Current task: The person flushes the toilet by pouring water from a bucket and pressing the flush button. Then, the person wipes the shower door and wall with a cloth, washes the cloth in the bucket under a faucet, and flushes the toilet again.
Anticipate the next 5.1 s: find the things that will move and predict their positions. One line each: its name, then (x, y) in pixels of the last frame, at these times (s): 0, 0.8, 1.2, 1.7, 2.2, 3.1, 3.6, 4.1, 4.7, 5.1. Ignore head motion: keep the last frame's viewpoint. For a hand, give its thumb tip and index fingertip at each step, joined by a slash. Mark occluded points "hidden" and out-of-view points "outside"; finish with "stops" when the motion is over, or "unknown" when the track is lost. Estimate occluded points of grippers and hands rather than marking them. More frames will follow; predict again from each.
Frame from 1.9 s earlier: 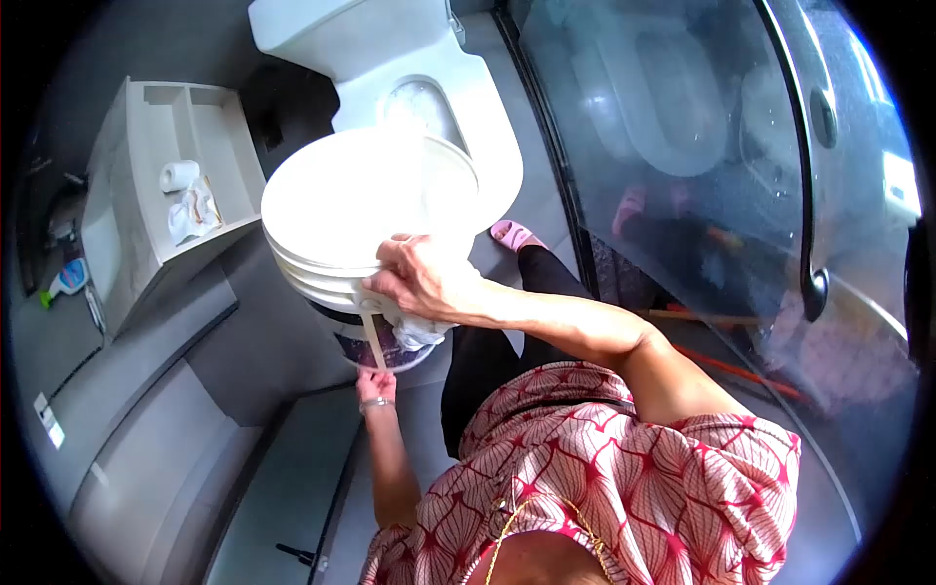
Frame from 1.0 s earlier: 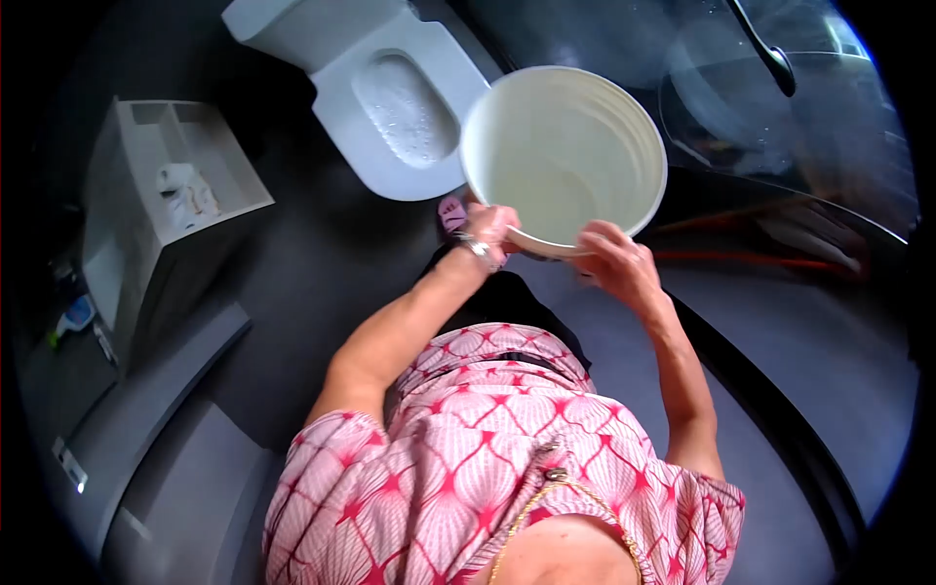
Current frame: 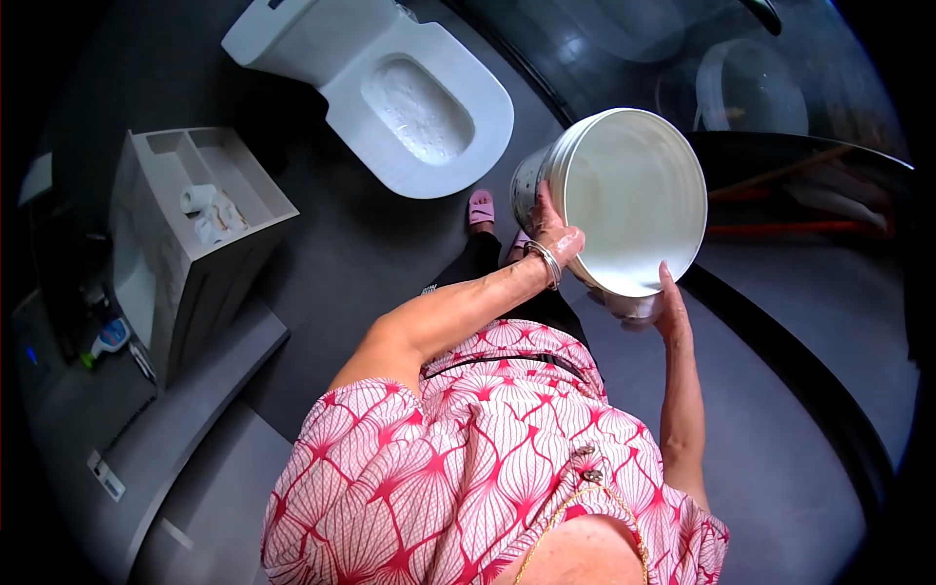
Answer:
white plastic bucket: (614, 202) (625, 230) (652, 275) (668, 285) (663, 268) (608, 239) (576, 208) (560, 179) (558, 171) (588, 203)
white cloth: (629, 307) (643, 319) (653, 347) (642, 363) (633, 353) (594, 332) (563, 299) (543, 264) (543, 258) (570, 300)
left hand: (575, 233)/(543, 180) (519, 228)/(514, 223) (419, 241)/(419, 243) (439, 203)/(437, 205) (447, 197)/(442, 189) (259, 22)/(254, 34) (272, 9)/(261, 24) (272, 12)/(262, 24) outside/(226, 14) (315, 153)/(307, 179)
right hand: (666, 262)/(646, 266) (665, 282)/(657, 283) (671, 326)/(668, 317) (671, 342)/(659, 341) (663, 332)/(655, 324) (632, 298)/(631, 295) (609, 259)/(605, 264) (583, 224)/(580, 231) (582, 215)/(580, 228) (612, 261)/(607, 263)

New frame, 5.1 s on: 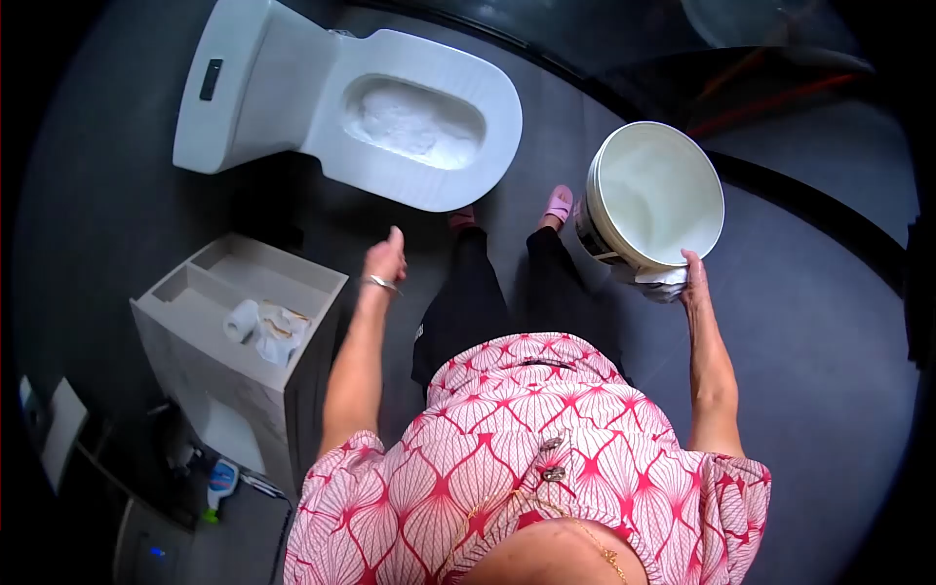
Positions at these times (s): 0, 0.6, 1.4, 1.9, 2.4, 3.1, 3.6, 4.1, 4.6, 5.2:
white plastic bucket: (651, 199) (671, 210) (671, 211) (664, 216) (673, 217) (680, 229) (681, 225) (681, 222) (679, 217) (672, 210)
white cloth: (658, 284) (661, 280) (661, 272) (661, 270) (662, 268) (664, 266) (667, 264) (668, 263) (659, 262) (664, 256)
sliding glass shower door with black handle: (731, 22) (731, 22) (731, 22) (731, 22) (731, 22) (731, 22) (731, 22) (709, 99) (630, 74) (611, 119)
left hand: (396, 226)/(401, 258) (432, 298)/(440, 313) (442, 270)/(446, 279) (461, 277)/(466, 284) (478, 285)/(482, 290) (716, 263)/(732, 246) (754, 242)/(774, 224) (745, 223)/(760, 199) (738, 201)/(756, 183) (714, 175)/(720, 156)

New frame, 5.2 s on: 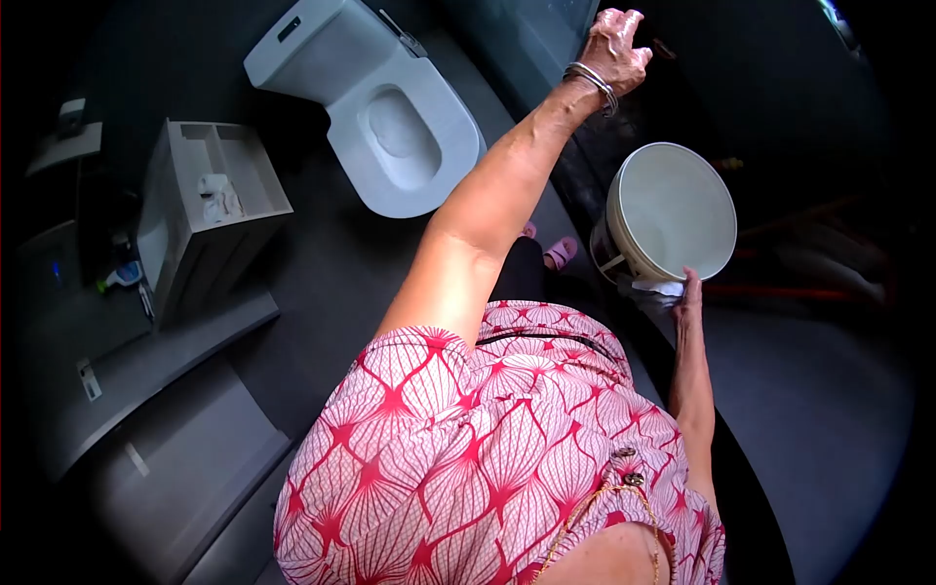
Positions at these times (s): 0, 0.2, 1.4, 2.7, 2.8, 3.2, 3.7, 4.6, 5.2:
white plastic bucket: (667, 215) (670, 213) (666, 214) (705, 228) (703, 225) (694, 206) (673, 210) stops
white cloth: (657, 292) (661, 289) (643, 289) (656, 262) (654, 259) (654, 245) (640, 243) (510, 259) (526, 304)
sliding glass shower door with black handle: (541, 44) (530, 51) (370, 120) (370, 120) (370, 120) (370, 120) (370, 120) (353, 110) (429, 118)
left hand: (646, 51)/(637, 16) (633, 55)/(623, 22) (552, 251)/(562, 221) (476, 321)/(475, 310) (472, 324)/(471, 316) (471, 354)/(469, 350) (472, 350)/(469, 344) (344, 330)/(299, 306) (346, 314)/(310, 286)
right hand: (685, 266)/(674, 262) (688, 263)/(679, 259) (676, 268)/(665, 269) (692, 254)/(683, 248) (689, 252)/(679, 247) (683, 235)/(673, 230) (662, 227)/(642, 227) (522, 238)/(514, 237) (539, 285)/(535, 278)

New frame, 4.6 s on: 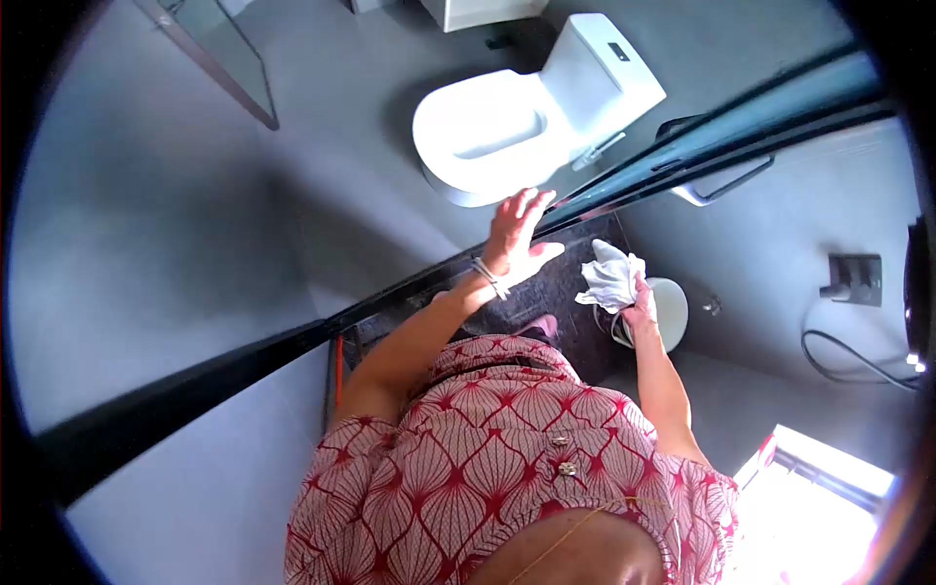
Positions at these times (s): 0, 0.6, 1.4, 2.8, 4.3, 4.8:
white cloth: (610, 278) (602, 314) (609, 318) (642, 290) (823, 44) (795, 63)
sliding glass shower door with black handle: (709, 154) (724, 197) (731, 183) (605, 92) (622, 35) outside
left hand: (556, 246)/(550, 191) (596, 238)/(597, 192) (601, 234)/(606, 187) (649, 227)/(647, 227) (611, 28)/outside (586, 58)/(566, 31)
right hand: (638, 271)/(621, 265) (630, 306)/(616, 300) (631, 313)/(623, 309) (666, 289)/(656, 274) (800, 45)/(798, 32) (771, 46)/(770, 37)

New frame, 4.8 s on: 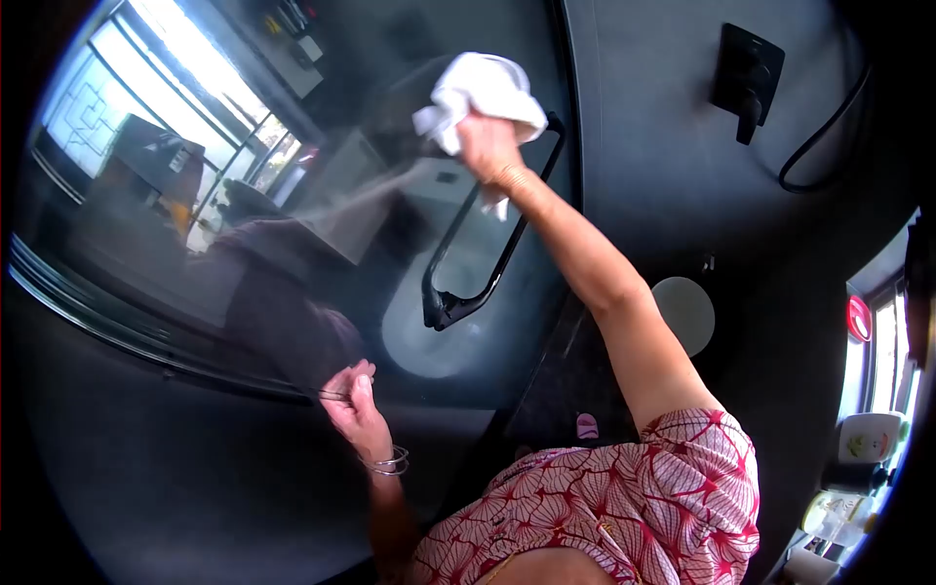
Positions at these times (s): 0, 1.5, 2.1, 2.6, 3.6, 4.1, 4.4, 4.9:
white cloth: (483, 99) (550, 100) (356, 48) (581, 194) (549, 130) (486, 250) (497, 364) (535, 330)
sliding glass shower door with black handle: (366, 241) (347, 226) (375, 241) (401, 265) stops
left hand: (359, 378)/(346, 371) (360, 386)/(354, 377) (363, 386)/(357, 377) (390, 435)/(384, 424) (468, 437)/(464, 429) (449, 337)/(423, 311) (481, 370)/(468, 354) (454, 413)/(437, 410)
right hand: (453, 134)/(450, 119) (522, 86)/(519, 82) (297, 124)/(285, 78) (630, 161)/(612, 153) (552, 143)/(554, 128) (472, 291)/(470, 267) (510, 355)/(500, 350) (533, 323)/(522, 318)

